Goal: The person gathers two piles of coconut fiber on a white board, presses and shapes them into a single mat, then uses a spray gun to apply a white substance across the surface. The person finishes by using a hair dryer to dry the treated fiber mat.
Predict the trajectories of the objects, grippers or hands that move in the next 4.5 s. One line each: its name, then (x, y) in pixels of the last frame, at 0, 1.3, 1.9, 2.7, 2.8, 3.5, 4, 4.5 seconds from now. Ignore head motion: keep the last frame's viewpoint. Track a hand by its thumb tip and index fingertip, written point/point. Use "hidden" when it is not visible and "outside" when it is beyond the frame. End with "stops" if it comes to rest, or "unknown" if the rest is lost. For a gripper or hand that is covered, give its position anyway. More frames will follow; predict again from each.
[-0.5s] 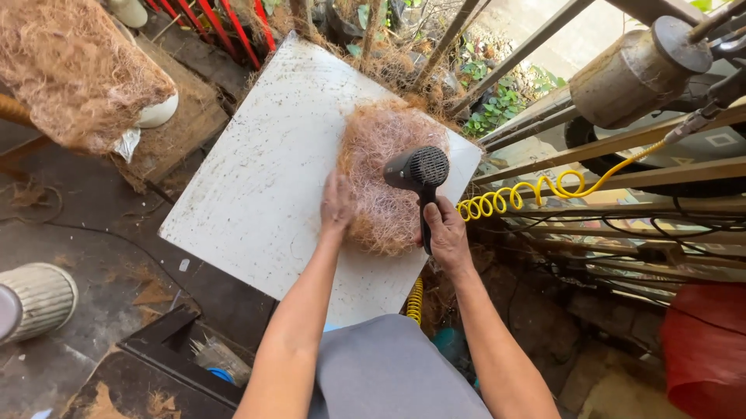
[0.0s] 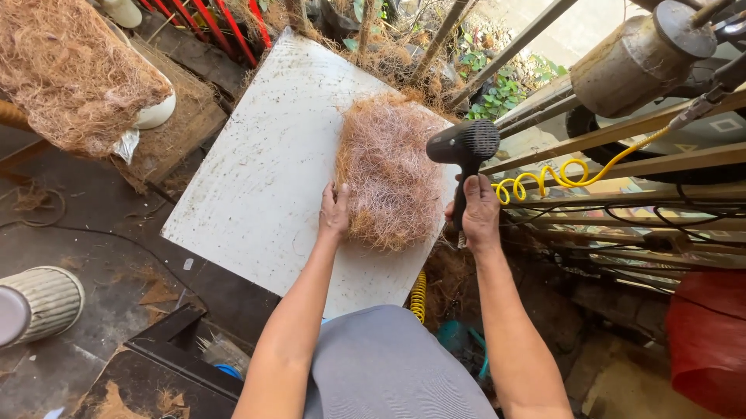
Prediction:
black hair dryer: (467, 154) (418, 136) (394, 190) (434, 229) (441, 231) (443, 220) (474, 166) (478, 129)
left hand: (345, 183)/(333, 183) (348, 193)/(336, 190) stops
right hand: (473, 175)/(458, 181) (425, 157)/(414, 164) (401, 210)/(393, 216) (440, 254)/(431, 254) (447, 256)/(437, 257) (449, 246)/(440, 249) (479, 184)/(464, 199) (485, 146)/(470, 156)

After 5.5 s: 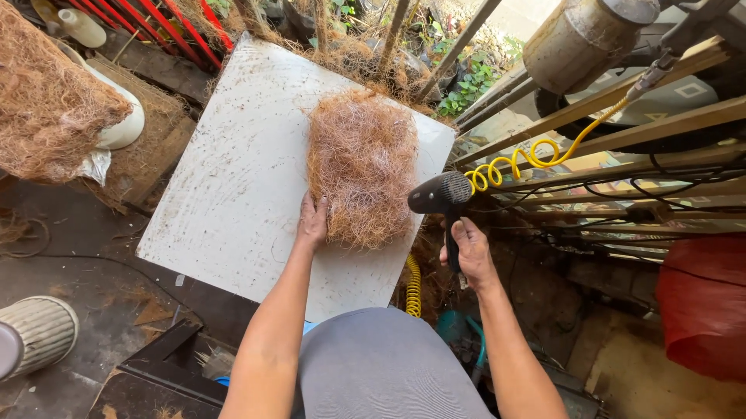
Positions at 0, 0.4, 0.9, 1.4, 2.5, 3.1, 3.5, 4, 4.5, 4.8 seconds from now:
black hair dryer: (445, 201) (444, 193) (416, 158) (413, 158) (393, 145) (401, 152) (399, 152) (424, 170) (422, 130) (449, 183)
right hand: (456, 218)/(442, 230) (454, 210)/(436, 225) (426, 176)/(413, 185) (421, 175)/(408, 186) (400, 165)/(389, 174) (407, 173)/(398, 183) (406, 174)/(396, 183) (431, 190)/(419, 199) (427, 150)/(416, 159) (452, 205)/(446, 206)

